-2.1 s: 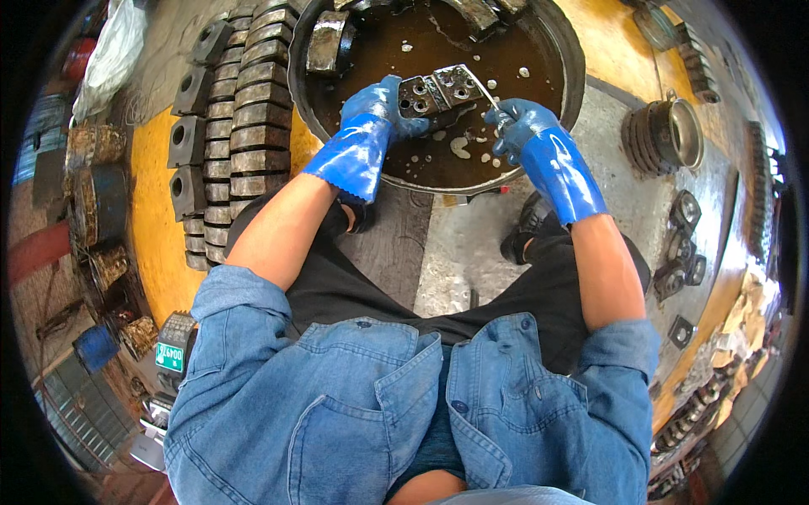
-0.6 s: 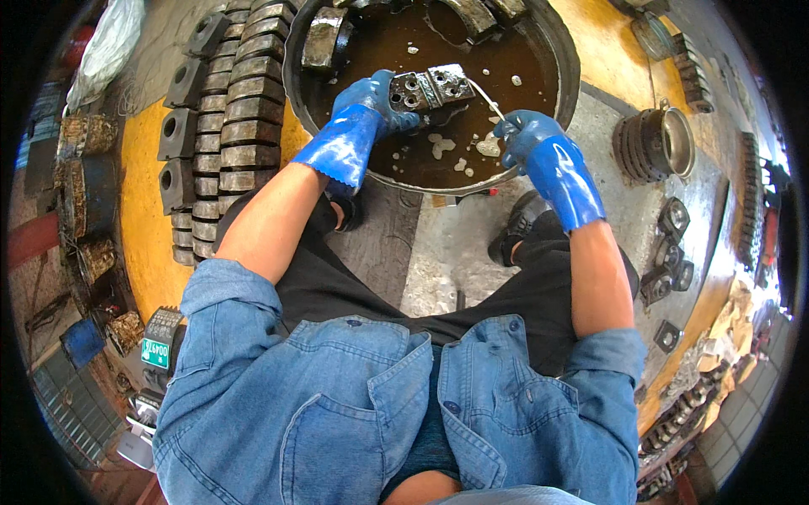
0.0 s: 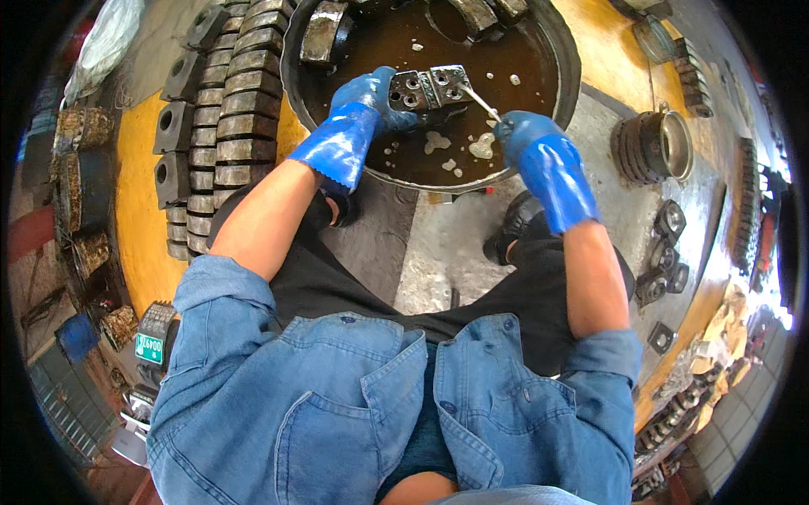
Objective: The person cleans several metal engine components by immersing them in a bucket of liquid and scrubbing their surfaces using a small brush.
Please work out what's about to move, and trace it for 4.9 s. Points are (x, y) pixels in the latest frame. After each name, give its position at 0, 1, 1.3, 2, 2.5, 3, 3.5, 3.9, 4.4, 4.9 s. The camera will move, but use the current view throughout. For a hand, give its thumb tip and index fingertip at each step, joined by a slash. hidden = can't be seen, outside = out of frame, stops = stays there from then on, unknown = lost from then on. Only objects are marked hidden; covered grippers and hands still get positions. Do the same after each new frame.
L-shaped metal hex key: (483, 105) (443, 107) (442, 110) (437, 113) (444, 110) (445, 112) (447, 96) (433, 107) (492, 88) (480, 90)
right hand: (500, 143)/(499, 137) (448, 138)/(441, 142) (450, 140)/(445, 149) (452, 140)/(446, 146) (459, 135)/(445, 143) (448, 142)/(440, 152) (457, 123)/(451, 134) (444, 132)/(443, 140) (501, 116)/(500, 124) (498, 134)/(494, 126)

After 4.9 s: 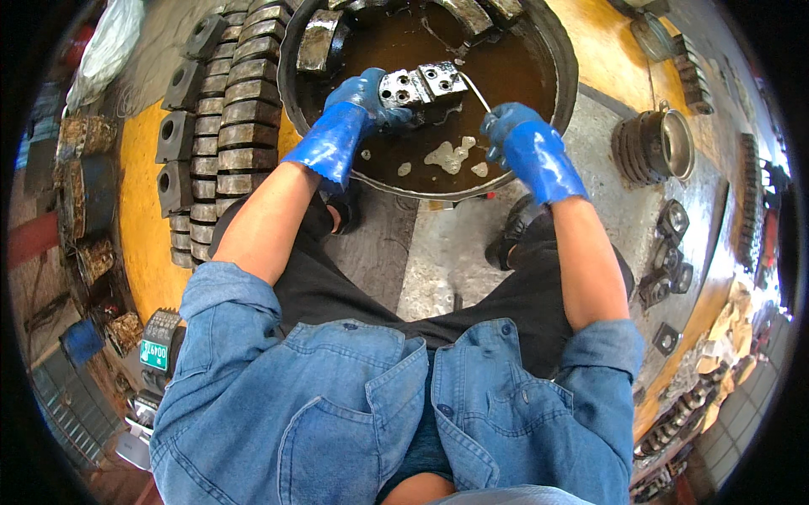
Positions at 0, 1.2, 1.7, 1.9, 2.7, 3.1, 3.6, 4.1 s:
curved metal block with bolt holes: (422, 88) (420, 90) (438, 95) (435, 94) (439, 93) (441, 99) (463, 97) (493, 99)
L-shaped metal hex key: (478, 95) (523, 61) (589, 88) hidden hidden hidden hidden hidden
left hand: (408, 115)/(386, 82) (400, 115)/(385, 83) (413, 121)/(401, 85) (410, 120)/(397, 85) (413, 116)/(403, 79) (416, 120)/(405, 81) (445, 113)/(439, 66) (489, 114)/(483, 62)
right hand: (497, 139)/(492, 130) (530, 94)/(524, 103) (604, 108)/(608, 110) (579, 85)/(583, 90) (564, 37)/(567, 30) (444, 60)/(449, 44) (442, 136)/(440, 135) (431, 136)/(426, 141)

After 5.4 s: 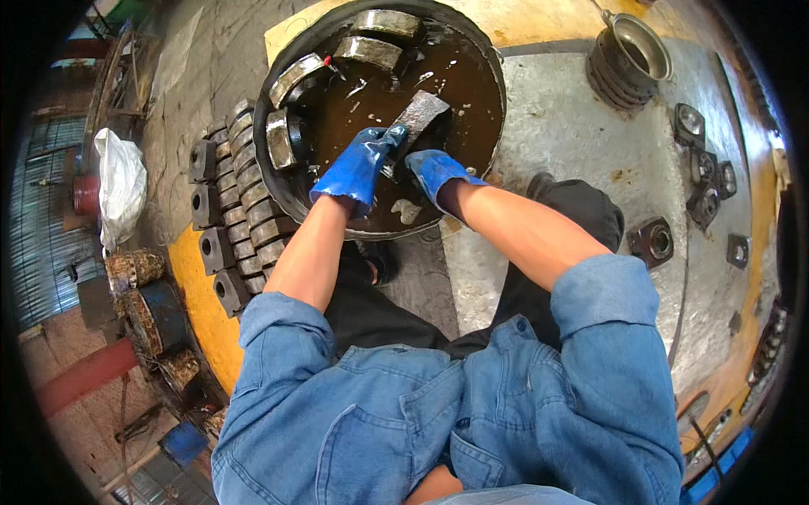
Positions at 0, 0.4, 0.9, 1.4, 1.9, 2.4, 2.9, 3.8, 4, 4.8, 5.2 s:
curved metal block with bolt holes: (416, 125) (384, 166) (383, 159) (377, 149) (359, 120) (269, 113) (245, 140) (233, 157) (238, 147) (243, 126) (239, 120)
left hand: (400, 132)/(404, 142) (378, 126)/(390, 135) (362, 127)/(378, 128) (363, 120)/(381, 125) (295, 111)/(327, 107) (209, 136)/(225, 130) (177, 173)/(195, 152) (186, 160)/(207, 141) (194, 151)/(214, 137) (230, 148)/(205, 149) (248, 126)/(207, 118)
right hand: (406, 167)/(407, 171) (406, 142)/(391, 154) (404, 137)/(398, 147) (394, 132)/(382, 142) (379, 90)/(377, 102) (282, 31)/(296, 36) (236, 81)/(240, 65) (213, 129)/(209, 105) (250, 102)/(221, 86) (241, 105)/(241, 95) (238, 103)/(242, 94)

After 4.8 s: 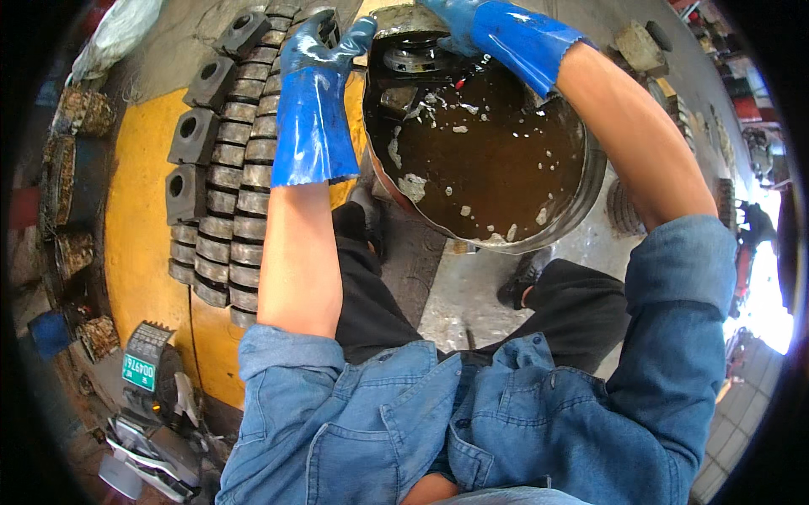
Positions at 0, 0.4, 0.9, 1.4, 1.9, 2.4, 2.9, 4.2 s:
small brush with red-tipped handle: (458, 91) (458, 91) (458, 91) (444, 71) (473, 70) (514, 95) (461, 59) (433, 56)
left hand: (389, 48)/(352, 21) (417, 45)/outside unknown
right hand: (440, 24)/(439, 14) (435, 20)/(433, 13) (494, 70)/(494, 41) (446, 74)/(450, 80) (486, 83)/(483, 77) (518, 121)/(522, 97) (462, 87)/(468, 58) (432, 96)/(427, 69)

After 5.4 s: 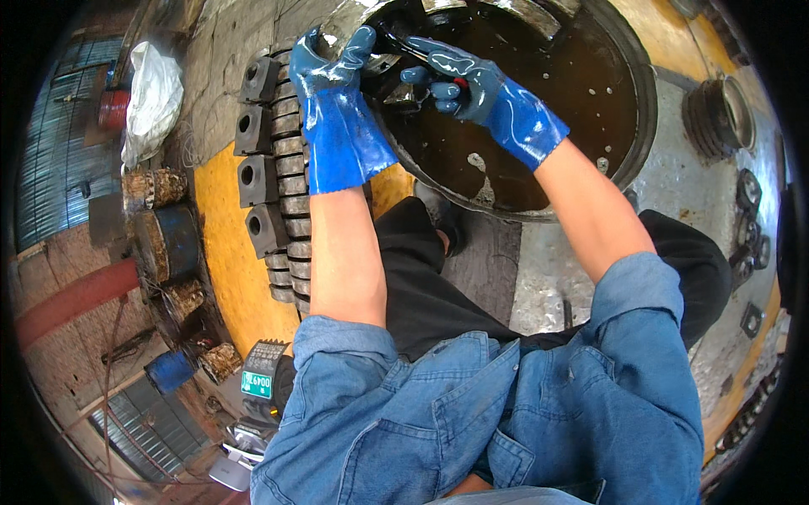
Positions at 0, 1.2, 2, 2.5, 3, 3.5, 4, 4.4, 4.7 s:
small brush with red-tipped handle: (415, 54) (406, 46) (398, 55) (375, 58) (386, 40) (383, 47) (402, 32) (395, 39) (397, 64)
right hand: (436, 61)/(411, 58) (442, 38)/(420, 28) (396, 31)/(404, 33) (404, 57)/(398, 32) (452, 57)/(437, 32) (422, 26)/(431, 41) (443, 25)/(433, 21) (419, 35)/(427, 30) (426, 38)/(428, 38)

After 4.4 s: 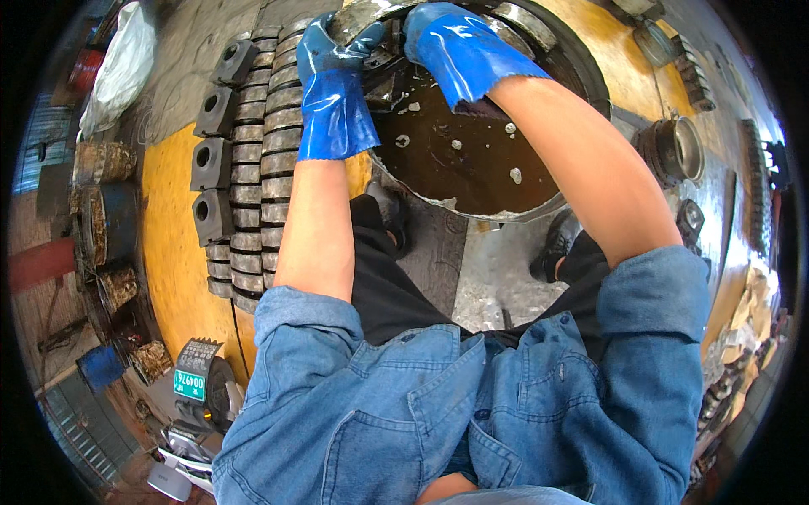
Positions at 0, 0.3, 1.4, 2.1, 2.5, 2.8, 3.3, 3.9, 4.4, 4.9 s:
curved metal block with bolt holes: (375, 29) (376, 31) (391, 19) (379, 20) (384, 19) (379, 21) (382, 21) (381, 22) hidden hidden
small brush with red-tipped handle: (396, 40) (391, 63) (434, 45) (401, 49) (399, 60) (388, 53) (393, 49) (401, 46) (392, 88) (447, 48)
right hand: (418, 41)/(425, 39) (424, 45)/(423, 46) (443, 87)/(439, 57) (408, 78)/(404, 50) (419, 80)/(399, 55) (423, 50)/(417, 39) (430, 52)/(400, 27) (456, 35)/(435, 26) (447, 105)/(414, 86) (509, 85)/(474, 54)

